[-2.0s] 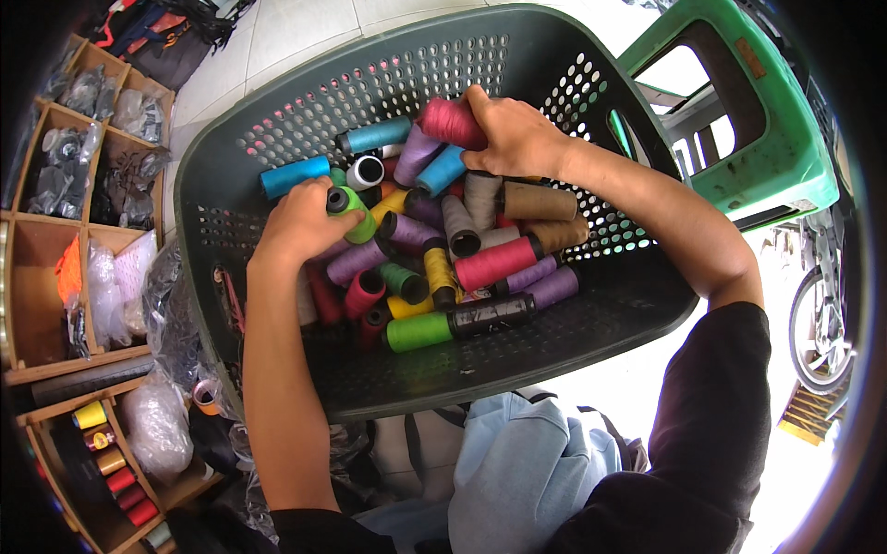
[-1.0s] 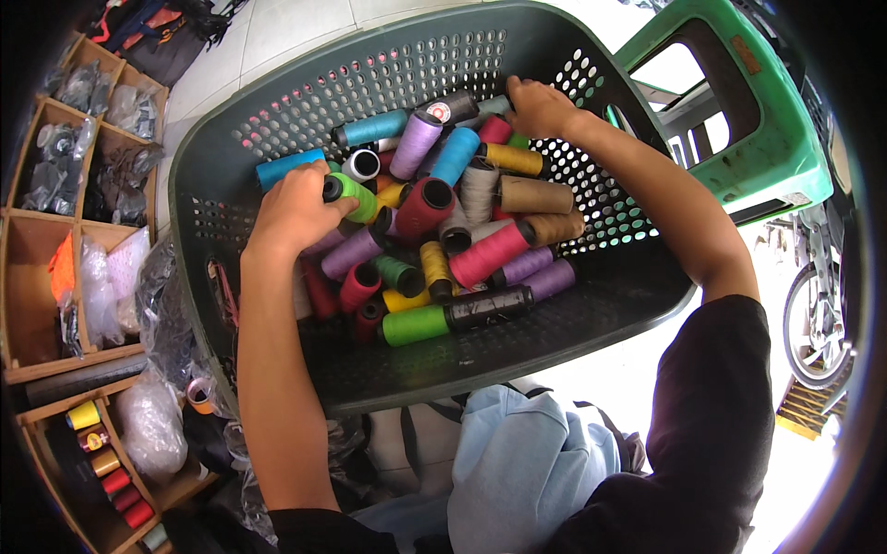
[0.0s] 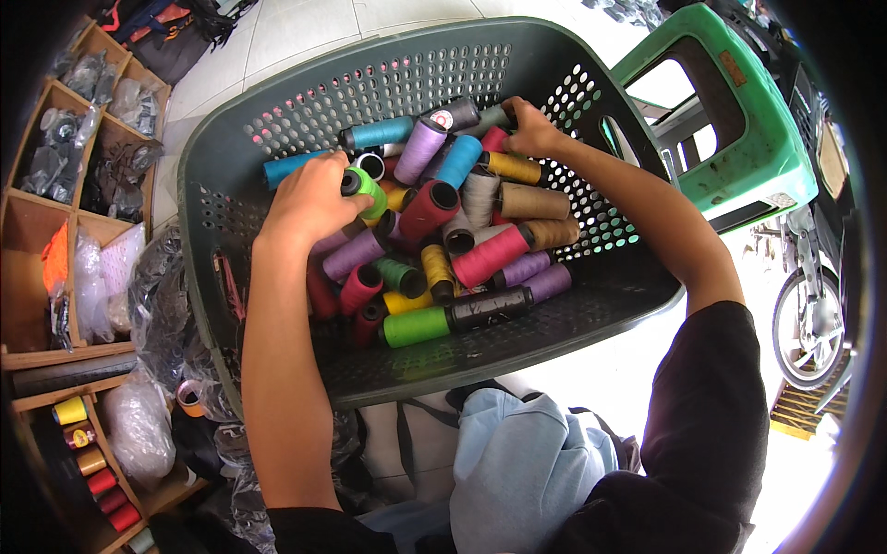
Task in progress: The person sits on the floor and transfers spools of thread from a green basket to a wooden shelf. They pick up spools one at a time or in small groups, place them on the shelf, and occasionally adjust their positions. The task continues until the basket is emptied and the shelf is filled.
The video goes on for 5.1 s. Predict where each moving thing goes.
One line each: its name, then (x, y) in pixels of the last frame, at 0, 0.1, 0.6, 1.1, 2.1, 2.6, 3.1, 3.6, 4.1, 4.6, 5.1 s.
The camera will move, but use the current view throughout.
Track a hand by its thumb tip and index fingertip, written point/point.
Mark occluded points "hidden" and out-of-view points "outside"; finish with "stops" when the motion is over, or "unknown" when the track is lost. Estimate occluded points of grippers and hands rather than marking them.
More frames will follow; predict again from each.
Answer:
neon green thread spool: (366, 193) (366, 193) (365, 196) (365, 197) (372, 182) (377, 190) (411, 190) (425, 181) (411, 207) (360, 155) (361, 155)
pale blue thread spool: (488, 120) (484, 121) (475, 126) (475, 129) (446, 128) (438, 126) (438, 217) (398, 174) (390, 178) (379, 180) (379, 182)
left hand: (364, 202)/(341, 181) (364, 201)/(341, 181) (363, 205)/(340, 184) (363, 204)/(342, 182) (366, 188)/(348, 164) (352, 128)/(364, 146) (394, 151)/(395, 179) (368, 112)/(413, 134) (427, 177)/(397, 161) (361, 207)/(343, 148) (356, 208)/(344, 141)
right hand: (503, 140)/(503, 109) (501, 135)/(498, 105) (496, 132)/(492, 109) (499, 137)/(489, 109) (448, 156)/(458, 135) (445, 162)/(463, 141) (436, 225)/(432, 240) (427, 162)/(402, 151) (440, 178)/(437, 116) (491, 143)/(505, 121) (488, 147)/(504, 123)

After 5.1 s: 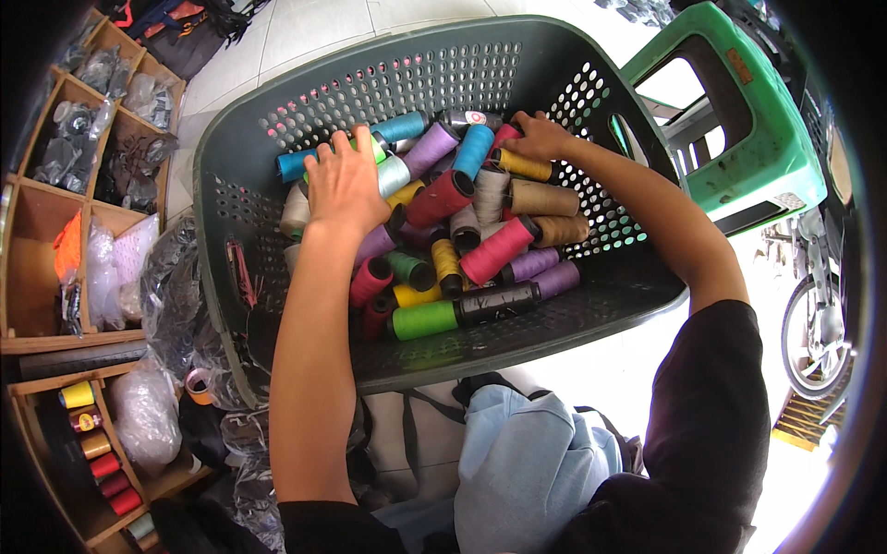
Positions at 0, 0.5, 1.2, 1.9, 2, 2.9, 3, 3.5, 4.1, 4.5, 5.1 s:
pale blue thread spool: (391, 176) (389, 181) (387, 180) (386, 172) (381, 169) (416, 186) (417, 186) (403, 178) (456, 186) (177, 357) hidden
bright pink thread spool: (504, 137) (500, 140) (500, 142) (510, 111) (505, 102) (499, 168) (501, 167) (497, 146) (544, 111) hidden hidden
green thread spool: hidden hidden (528, 150) hidden hidden (514, 120) (516, 123) (530, 141) (454, 128) (93, 181) hidden
left hand: (368, 201)/(357, 136) (387, 212)/(354, 147) (386, 210)/(354, 143) (389, 198)/(353, 134) (390, 191)/(349, 130) (465, 197)/(433, 149) (466, 200)/(434, 149) (435, 167)/(431, 141) (502, 167)/(501, 146) (105, 328)/(189, 170) unknown
right hand: (499, 144)/(516, 120) (496, 144)/(517, 127) (508, 141)/(514, 116) (519, 112)/(526, 83) (520, 107)/(525, 75) (490, 161)/(477, 134) (488, 158)/(474, 132) (449, 117)/(450, 99) (524, 96)/(499, 93) (96, 78)/(145, 64) unknown

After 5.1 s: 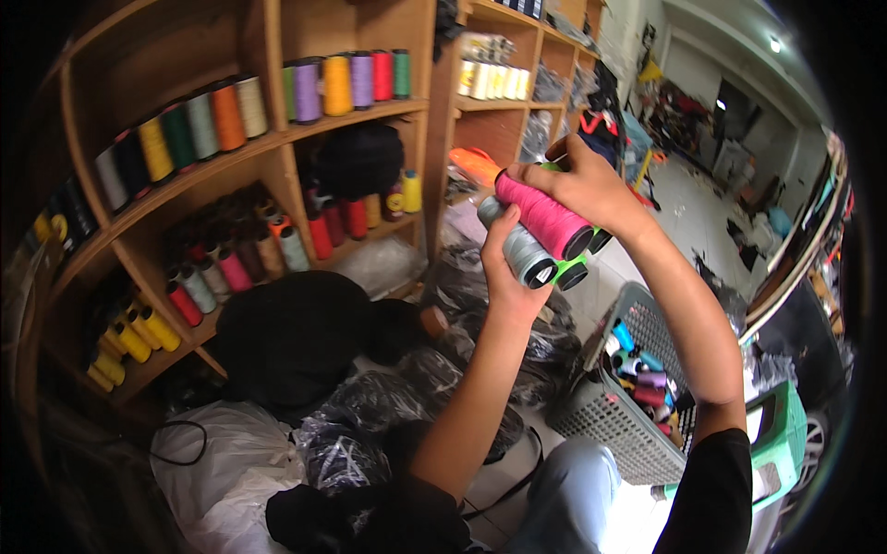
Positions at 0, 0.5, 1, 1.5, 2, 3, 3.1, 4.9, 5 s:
neon green thread spool: (570, 270) (436, 342) (336, 387) (265, 392) (103, 35) (119, 34) (118, 34) stops
pale blue thread spool: (518, 247) (330, 253) (312, 389) (241, 403) (115, 44) (133, 40) (131, 40) (124, 47) (124, 46)
bright pink thread spool: (545, 216) (306, 222) (332, 336) (378, 244) hidden hidden outside outside outside
green thread spool: (585, 229) (352, 196) (282, 86) hidden hidden outside outside outside outside
left hand: (504, 207)/(524, 188) (328, 237)/(339, 216) (324, 370)/(330, 371) (243, 383)/(260, 367) unknown
right hand: (518, 171)/(555, 163) (323, 228)/(356, 193) (321, 335)/(330, 329) (374, 258)/(377, 257) unknown

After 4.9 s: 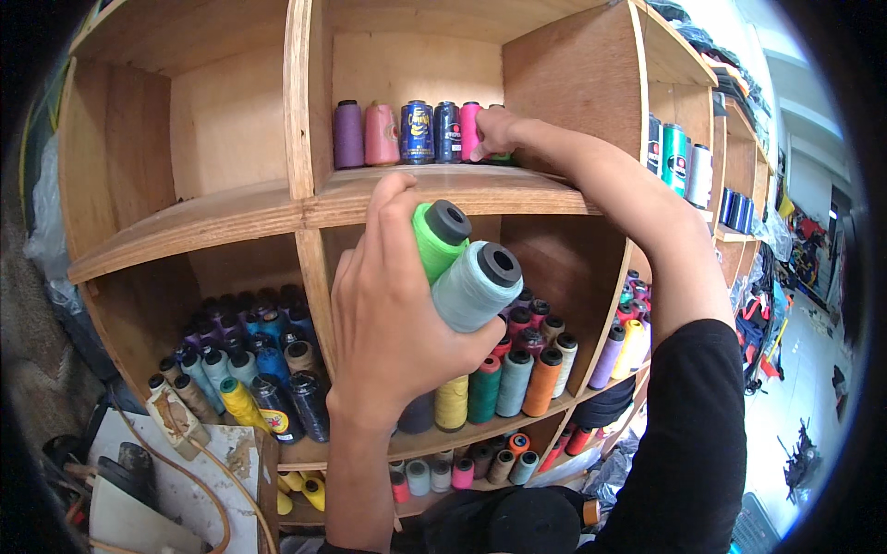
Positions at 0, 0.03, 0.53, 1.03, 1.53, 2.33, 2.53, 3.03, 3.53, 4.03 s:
pale blue thread spool: (475, 287) (474, 284) (473, 285) (474, 285) (469, 283) (463, 279) (458, 279) (465, 279) stops
right hand: (469, 163)/(482, 142) (470, 161)/(483, 143) (463, 161)/(475, 144) (469, 161)/(479, 148) (471, 156)/(482, 148) (406, 158)/(408, 145) (382, 163)/(401, 144) (386, 161)/(393, 153) (385, 166)/(383, 159) (386, 167)/(384, 162)

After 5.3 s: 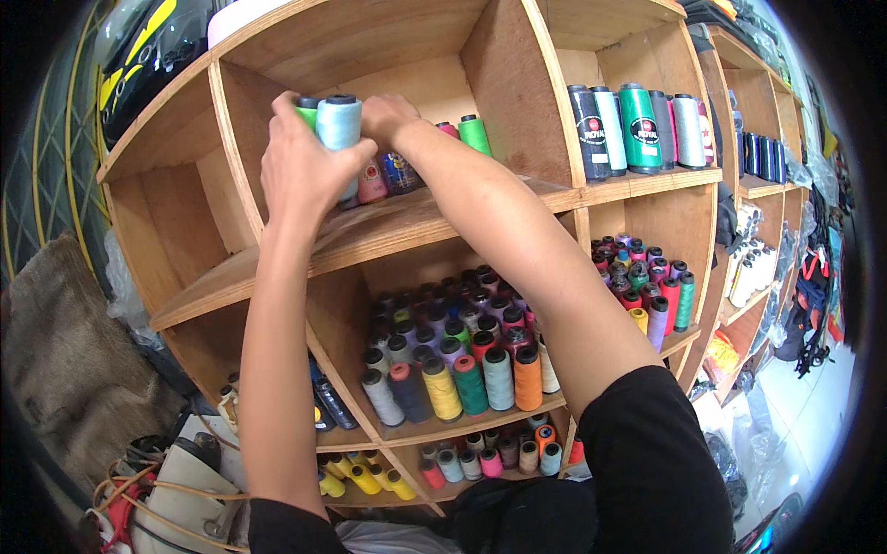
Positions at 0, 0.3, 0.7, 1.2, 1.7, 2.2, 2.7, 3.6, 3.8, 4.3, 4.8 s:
neon green thread spool: (308, 115) (311, 112) (326, 143) (337, 186) (339, 190) (347, 190) (334, 168) (342, 200) stops
pale blue thread spool: (338, 130) (345, 135) (348, 158) (400, 136) (399, 79) (392, 99) (394, 147) (403, 137) (389, 139) (405, 162) (401, 165)
dark blue spool in printed wrapper: (398, 170) (398, 170) (398, 170) (398, 170) (398, 170) (398, 170) (395, 173) (364, 154) (349, 165) (330, 145) (328, 142)
left hand: (361, 147)/(291, 104) (365, 143)/(320, 103) (369, 160)/(308, 118) (343, 188)/(322, 135) (319, 178)/(329, 144) (334, 190)/(335, 171) (361, 206)/(350, 194) (367, 166)/(336, 135) (366, 159)/(331, 126) (357, 155)/(325, 123) (356, 154)/(327, 124)
right hand: (360, 139)/(363, 132) (356, 96)/(372, 102) (328, 129)/(353, 139) (378, 106)/(399, 103) (379, 84)/(421, 62) (381, 112)/(408, 83) (397, 158)/(387, 142) (372, 140)/(362, 114) (347, 139)/(346, 121) (387, 144)/(388, 123) (419, 170)/(400, 133)

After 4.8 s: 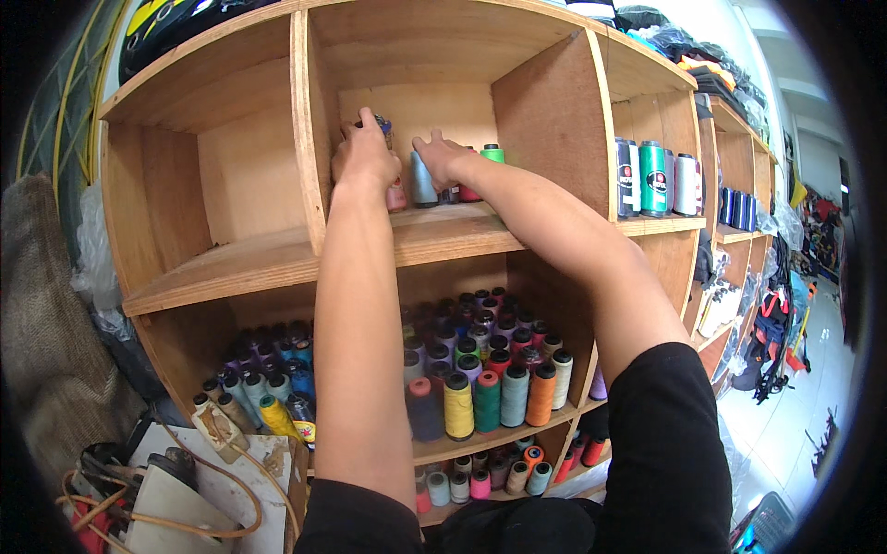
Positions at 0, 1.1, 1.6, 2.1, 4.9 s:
neon green thread spool: (375, 200) (375, 200) (375, 200) (370, 177) hidden
dark blue spool in printed wrapper: (380, 136) (380, 123) (379, 130) (398, 161) hidden
left hand: (390, 157)/(366, 120) (391, 138)/(360, 105) (385, 146)/(360, 109) (366, 204)/(362, 189) (491, 405)/(488, 393)
right hand: (438, 187)/(424, 147) (424, 195)/(399, 191) (382, 170)/(387, 163) (392, 192)/(416, 176) unknown

